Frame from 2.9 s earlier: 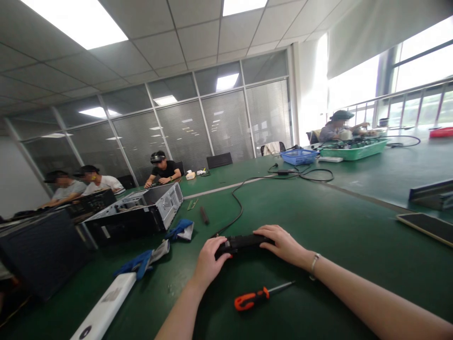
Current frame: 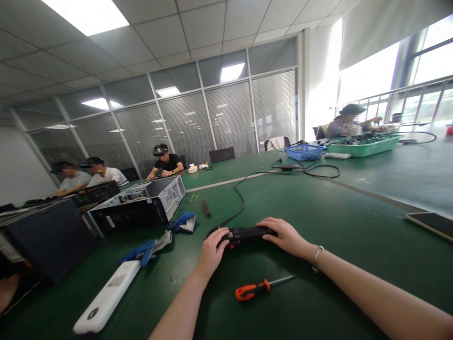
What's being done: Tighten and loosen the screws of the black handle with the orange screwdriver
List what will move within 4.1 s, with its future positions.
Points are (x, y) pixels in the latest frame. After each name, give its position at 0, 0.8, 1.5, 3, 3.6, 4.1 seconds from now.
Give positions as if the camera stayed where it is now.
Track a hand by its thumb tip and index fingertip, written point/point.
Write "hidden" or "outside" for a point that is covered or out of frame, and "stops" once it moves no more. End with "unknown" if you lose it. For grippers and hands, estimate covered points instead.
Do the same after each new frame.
orange and black screwdriver: (261, 287) (261, 287) (261, 287) (241, 222) (238, 225) (235, 228)
left hand: (227, 240)/(231, 232) (227, 241)/(231, 233) (229, 243)/(233, 236) (235, 253)/(235, 235) stops
right hand: (264, 236)/(257, 227) (265, 238)/(258, 228) (263, 240)/(257, 230) (240, 227)/(239, 204) (239, 232)/(233, 210) (239, 233)/(231, 215)

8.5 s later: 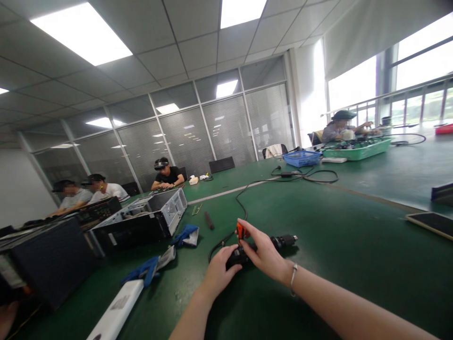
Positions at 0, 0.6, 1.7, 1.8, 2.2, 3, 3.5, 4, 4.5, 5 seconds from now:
orange and black screwdriver: (241, 234) (242, 234) (237, 227) (234, 227) (234, 228) stops
right hand: (245, 242)/(238, 222) (244, 241)/(239, 221) (239, 232)/(233, 213) (235, 232)/(229, 214) (237, 233)/(229, 214) stops

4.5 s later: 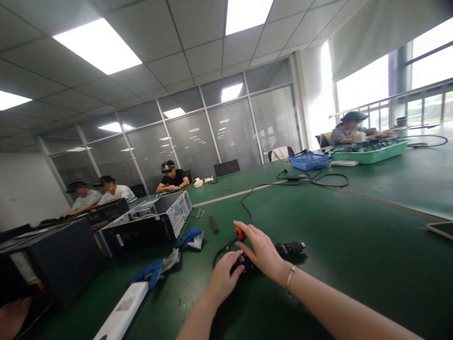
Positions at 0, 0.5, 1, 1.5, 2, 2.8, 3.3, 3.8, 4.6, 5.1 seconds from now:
orange and black screwdriver: (241, 235) (241, 236) (242, 236) (240, 241) (234, 245) stops
left hand: (243, 268)/(246, 253) (243, 279)/(239, 253) (244, 280)/(240, 253) (248, 283)/(246, 262) (248, 283)/(246, 268) (247, 283)/(246, 268) (248, 283)/(245, 272) (247, 282)/(245, 270) stops
right hand: (242, 242)/(234, 223) (243, 240)/(234, 222) (244, 241)/(235, 222) (240, 250)/(237, 231) (232, 256)/(227, 236) (231, 255)/(223, 237) stops

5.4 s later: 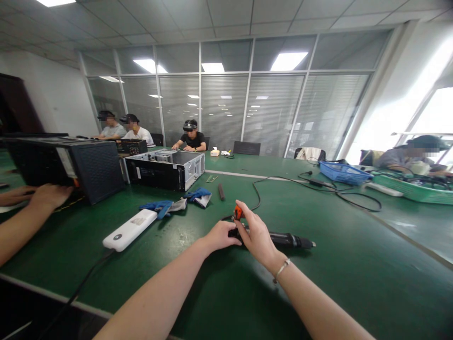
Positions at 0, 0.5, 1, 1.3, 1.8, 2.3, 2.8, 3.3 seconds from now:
orange and black screwdriver: (238, 214) (239, 215) (238, 218) (245, 211) (250, 276) (259, 296) (263, 302) (263, 302)
left hand: (242, 245)/(243, 236) (242, 245)/(242, 237) (241, 245)/(241, 238) (242, 247)/(245, 235) (241, 247)/(245, 227) stops
right hand: (240, 222)/(237, 202) (239, 223)/(236, 203) (240, 224)/(235, 204) (243, 219)/(247, 197) (251, 285)/(230, 263) (263, 325)/(241, 285) (274, 239)/(272, 228) (279, 245)/(273, 232)

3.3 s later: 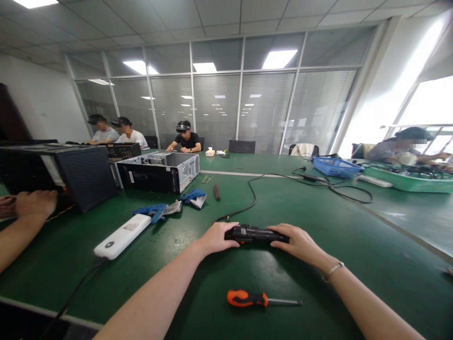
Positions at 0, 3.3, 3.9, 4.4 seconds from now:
black corded electric driver body: (262, 237) hidden (408, 251) (408, 251)
black handle cover shell: (258, 232) hidden (357, 234) (306, 225)
left hand: (239, 247)/(242, 224) (238, 242)/(239, 234) stops

